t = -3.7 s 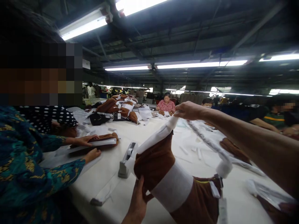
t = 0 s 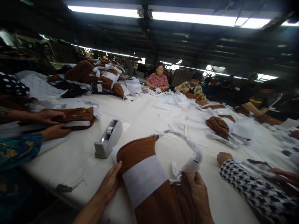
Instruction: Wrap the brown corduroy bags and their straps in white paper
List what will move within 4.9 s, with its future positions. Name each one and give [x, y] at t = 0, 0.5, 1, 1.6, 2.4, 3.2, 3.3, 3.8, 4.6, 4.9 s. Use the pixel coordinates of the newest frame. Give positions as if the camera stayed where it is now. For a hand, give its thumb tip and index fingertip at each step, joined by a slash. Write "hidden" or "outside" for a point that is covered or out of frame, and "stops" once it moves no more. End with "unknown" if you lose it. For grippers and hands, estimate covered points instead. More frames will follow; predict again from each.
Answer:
brown corduroy shoulder bag wrapped in white paper: [150, 184] [146, 171] [137, 166] [136, 165] [131, 167] stops
left hand: [124, 161]/[128, 160] [153, 162]/[150, 149] [164, 155]/[163, 150] [160, 155]/[160, 152] [161, 160]/[162, 154] [159, 158]/[158, 154] [159, 158]/[158, 155] [159, 161]/[159, 159] stops
right hand: [186, 172]/[188, 172] [179, 167]/[174, 168] [174, 158]/[170, 152] [161, 158]/[164, 154] [164, 151]/[162, 143] [161, 158]/[163, 156] [160, 158]/[162, 157] [161, 160]/[160, 155] [160, 161]/[158, 154] [163, 160]/[162, 156]

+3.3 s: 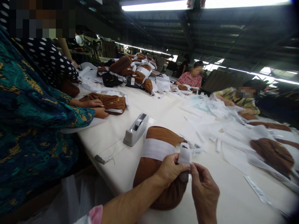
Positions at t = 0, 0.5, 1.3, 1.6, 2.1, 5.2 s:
brown corduroy shoulder bag wrapped in white paper: [158, 162] [157, 162] [158, 162] [158, 162] [159, 163] [153, 156]
left hand: [194, 166]/[190, 162] [190, 169]/[189, 166] [190, 166]/[186, 166] [190, 168]/[186, 168] [193, 181]/[195, 173] [181, 170]/[183, 171]
right hand: [192, 166]/[193, 165] [192, 169]/[191, 163] [191, 170]/[188, 161] [193, 169]/[192, 164] [203, 159]/[197, 151] [183, 174]/[183, 168]

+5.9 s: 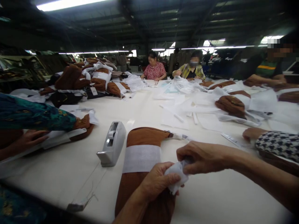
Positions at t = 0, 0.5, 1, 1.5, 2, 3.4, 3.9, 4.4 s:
brown corduroy shoulder bag wrapped in white paper: [142, 169] [149, 168] [150, 168] [149, 171] [152, 173] [154, 178] [183, 186] [177, 202]
left hand: [181, 174]/[182, 173] [185, 170]/[184, 170] [188, 172]/[186, 175] [180, 158]/[189, 171] [146, 151]/[147, 146] [210, 189]/[206, 183] [158, 160]/[151, 162] [161, 169]/[157, 166]
right hand: [187, 171]/[186, 167] [194, 172]/[193, 172] [194, 173]/[193, 175] [200, 164]/[191, 174] [197, 177]/[194, 176] [207, 171]/[203, 177] [214, 153]/[213, 158] [187, 148]/[182, 139]

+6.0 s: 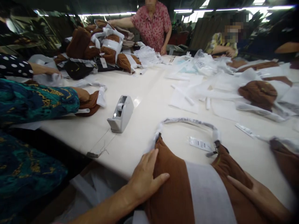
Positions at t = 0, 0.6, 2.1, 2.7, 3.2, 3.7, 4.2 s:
brown corduroy shoulder bag wrapped in white paper: [203, 190] [203, 191] [191, 152] [188, 157] [239, 93] [177, 153] [176, 150]
left hand: [163, 167]/[157, 148] [186, 196]/[186, 169] [162, 142]/[163, 146] [163, 148]/[163, 147] [284, 143]/[262, 123] [206, 195]/[210, 185] [166, 155]/[164, 135]

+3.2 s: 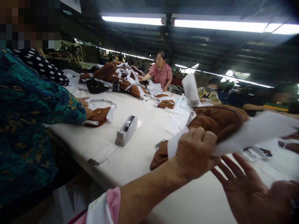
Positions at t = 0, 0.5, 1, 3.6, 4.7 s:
brown corduroy shoulder bag wrapped in white paper: [203, 129] [172, 169] [171, 168] [202, 150] [215, 145]
left hand: [219, 153]/[212, 143] [192, 206]/[195, 198] [162, 171]/[163, 153] [204, 145]/[200, 138] [218, 144]/[215, 143]

